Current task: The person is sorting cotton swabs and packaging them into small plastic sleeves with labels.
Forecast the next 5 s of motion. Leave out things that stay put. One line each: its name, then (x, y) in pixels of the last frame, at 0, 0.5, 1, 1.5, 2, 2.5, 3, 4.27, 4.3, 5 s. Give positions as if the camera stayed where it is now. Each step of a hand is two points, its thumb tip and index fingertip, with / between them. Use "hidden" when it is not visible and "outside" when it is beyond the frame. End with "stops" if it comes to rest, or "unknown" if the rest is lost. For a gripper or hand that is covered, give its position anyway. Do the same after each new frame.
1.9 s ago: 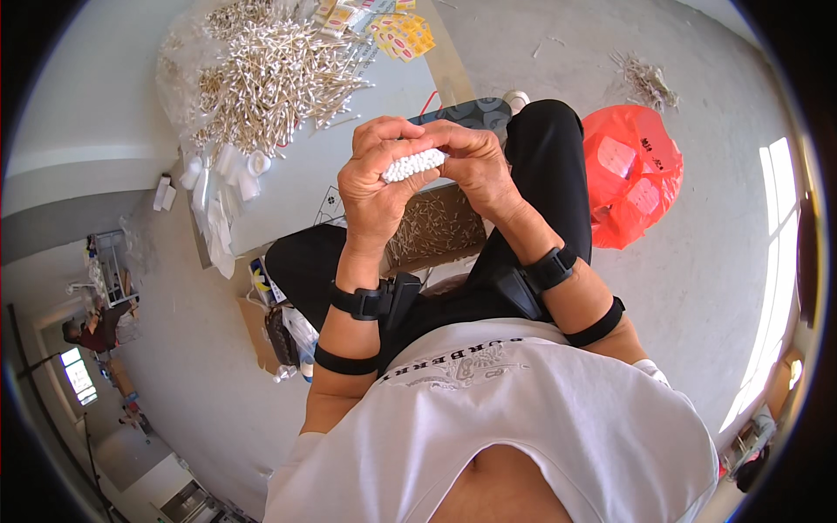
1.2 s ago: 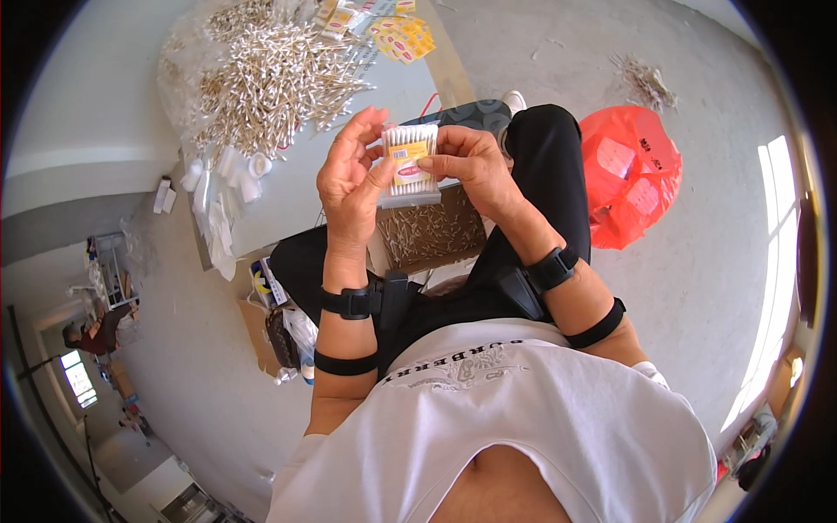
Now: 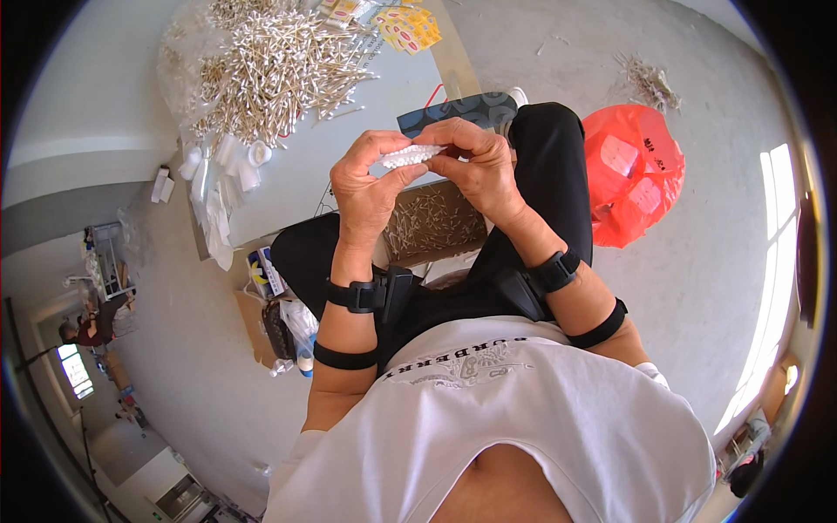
filled cotton swab packet with yellow label: (411, 156) (422, 138) (430, 132) (430, 135) (426, 138) (433, 140) (432, 133) hidden hidden hidden
left hand: (424, 165)/(409, 146) (414, 146)/(406, 122) (417, 128)/(418, 109) (414, 129)/(419, 113) (419, 140)/(420, 112) (426, 133)/(425, 110) (441, 143)/(426, 109) (253, 177)/(254, 182) (254, 177)/(253, 183) (246, 201)/(247, 206)
right hand: (427, 163)/(419, 144) (429, 150)/(429, 133) (429, 153)/(440, 137) (432, 153)/(443, 138) (433, 152)/(444, 140) (435, 151)/(445, 141) (440, 147)/(449, 134) (397, 121)/(395, 120) (401, 126)/(399, 125) (407, 135)/(404, 133)

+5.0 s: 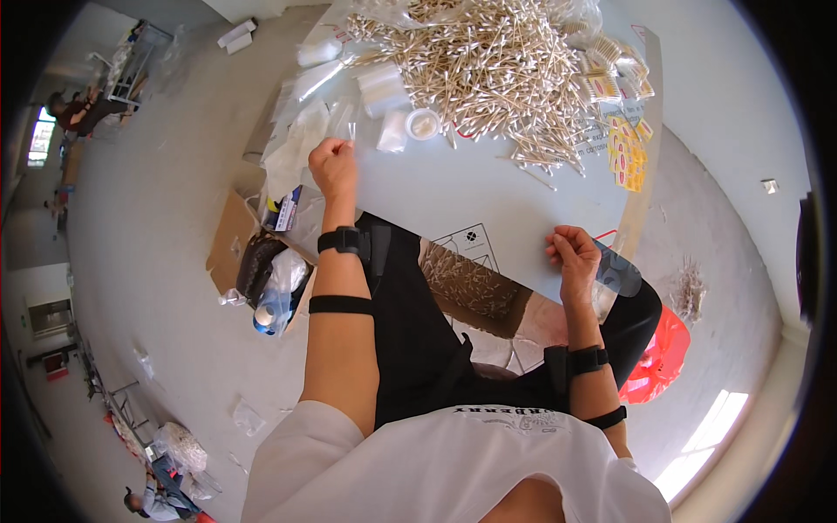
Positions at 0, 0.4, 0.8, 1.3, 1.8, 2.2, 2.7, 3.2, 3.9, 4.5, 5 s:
clear plastic sleeve: (343, 126) (501, 229) (525, 255) (548, 255) (564, 250) (585, 258) (607, 275) (650, 267) (645, 275) (644, 274) (626, 279)
left hand: (352, 142)/(349, 147) (495, 227)/(492, 227) (401, 128)/(398, 120) (416, 118)/(410, 117) (555, 242)/(548, 244) (580, 265)/(569, 266) (588, 264)/(593, 263) (643, 254)/(644, 251) (635, 262)/(640, 258) (629, 260)/(633, 259) (618, 248)/(615, 247)
right hand: (557, 235)/(554, 229) (523, 205)/(494, 208) (532, 236)/(518, 230) (548, 239)/(535, 230) (567, 252)/(563, 252) (581, 261)/(578, 267) (594, 279)/(599, 291) (639, 277)/(634, 278) (635, 277)/(631, 284) (629, 281)/(624, 289) (602, 277)/(598, 287)

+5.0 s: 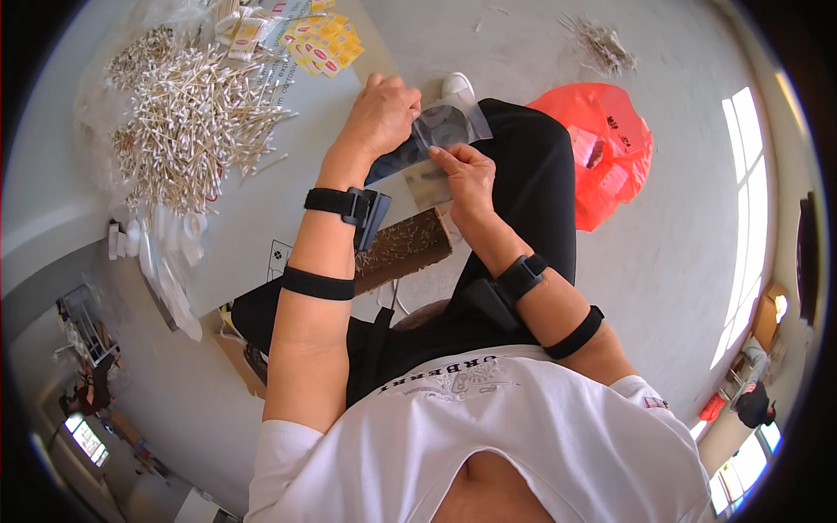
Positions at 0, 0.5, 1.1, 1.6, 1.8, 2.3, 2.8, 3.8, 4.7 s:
bunch of wooden cotton swabs: hidden hidden hidden hidden hidden (320, 189) (339, 184) (326, 200) (331, 183)
left hand: (412, 111)/(412, 111) (358, 117)/(353, 112) (277, 179)/(268, 173) (291, 192)/(281, 186) (291, 195)/(282, 191) (303, 197)/(298, 196) (286, 167)/(269, 171) (313, 238)/(308, 240) (265, 183)/(256, 181)
right hand: (430, 148)/(437, 160) (435, 161)/(447, 173) (311, 160)/(308, 155) (322, 173)/(322, 164) (297, 143)/(297, 138) (313, 174)/(308, 164) (330, 177)/(332, 168) (309, 187)/(314, 174) (337, 177)/(329, 162)

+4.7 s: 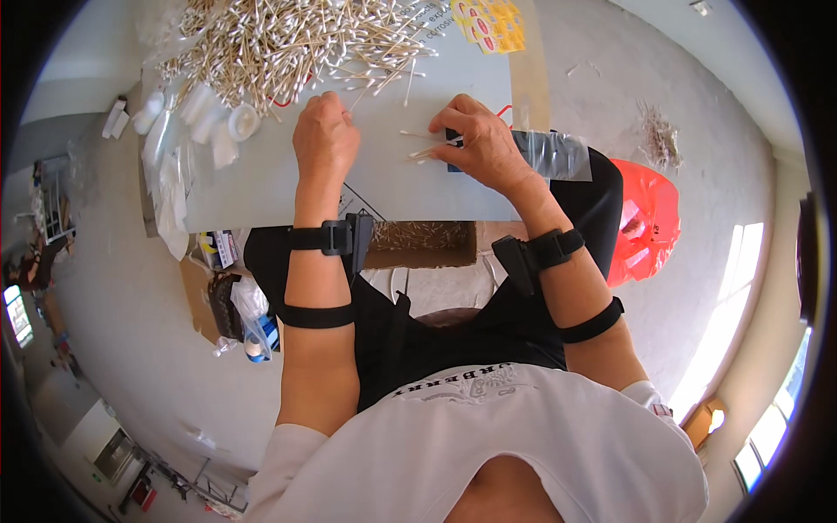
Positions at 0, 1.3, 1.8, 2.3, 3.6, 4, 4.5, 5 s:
left hand: (347, 114)/(337, 108) (377, 94)/(370, 82) (381, 91)/(376, 86) (372, 100)/(371, 86) (387, 128)/(389, 120) (379, 133)/(372, 130) (385, 137)/(380, 134) (364, 115)/(359, 107)
right hand: (439, 147)/(438, 128) (439, 105)/(444, 100) (438, 123)/(443, 114) (420, 101)/(420, 80) (451, 119)/(450, 112) (450, 118)/(451, 115) (443, 132)/(439, 121) (441, 126)/(442, 122)

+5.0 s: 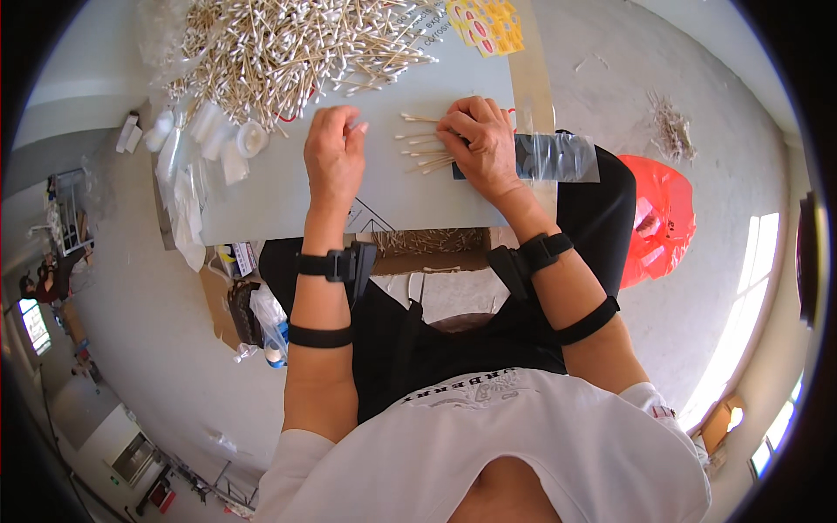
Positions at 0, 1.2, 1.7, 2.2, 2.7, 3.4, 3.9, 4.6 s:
bunch of wooden cotton swabs: (429, 145) (428, 146) (429, 145) (427, 134) (437, 138) (450, 137) stops
left hand: (366, 127)/(361, 120) (350, 94)/(352, 78) (384, 101)/(386, 88) (363, 91)/(366, 85) (415, 124)/(404, 95) (439, 136)/(434, 97) (447, 138)/(428, 97) (445, 122)/(412, 85)
right hand: (444, 133)/(444, 129) (445, 137)/(447, 132) (442, 134)/(445, 123) (425, 94)/(424, 92) (460, 117)/(453, 98) (463, 134)/(464, 126) (464, 125)/(467, 112) (485, 106)/(480, 86)

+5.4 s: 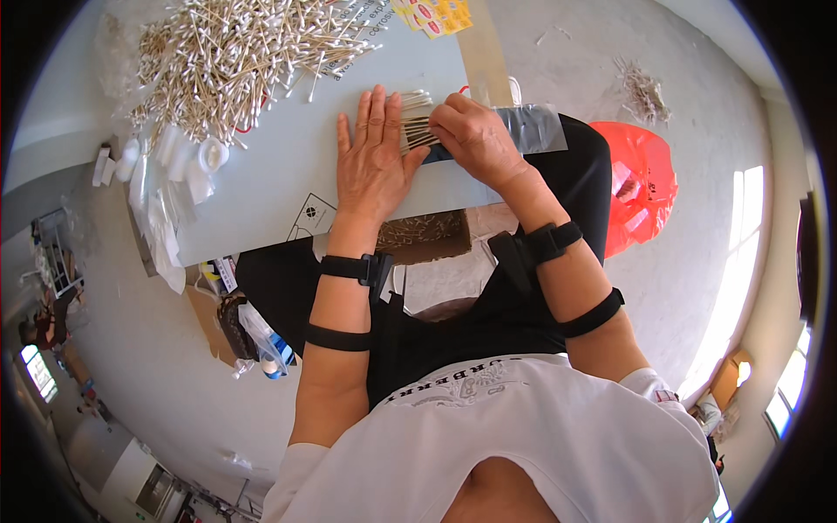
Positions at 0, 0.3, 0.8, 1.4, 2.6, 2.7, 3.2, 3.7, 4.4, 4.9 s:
clear plastic sleeve: (532, 129) (532, 129) (532, 129) (532, 129) (532, 129) (532, 129) (522, 128) (534, 128) (516, 129) (493, 130)
bunch of wooden cotton swabs: (413, 124) (417, 126) (419, 129) (425, 127) (428, 131) (427, 134) (442, 131) (470, 131) (491, 133) (495, 132)
right hand: (437, 129)/(438, 123) (441, 120)/(441, 109) (437, 104)/(435, 80) (444, 114)/(448, 117) (449, 131)/(447, 92) (448, 149)/(437, 106) (496, 133)/(510, 122) (499, 131)/(506, 136) (552, 109)/(551, 109) (520, 109)/(508, 121)

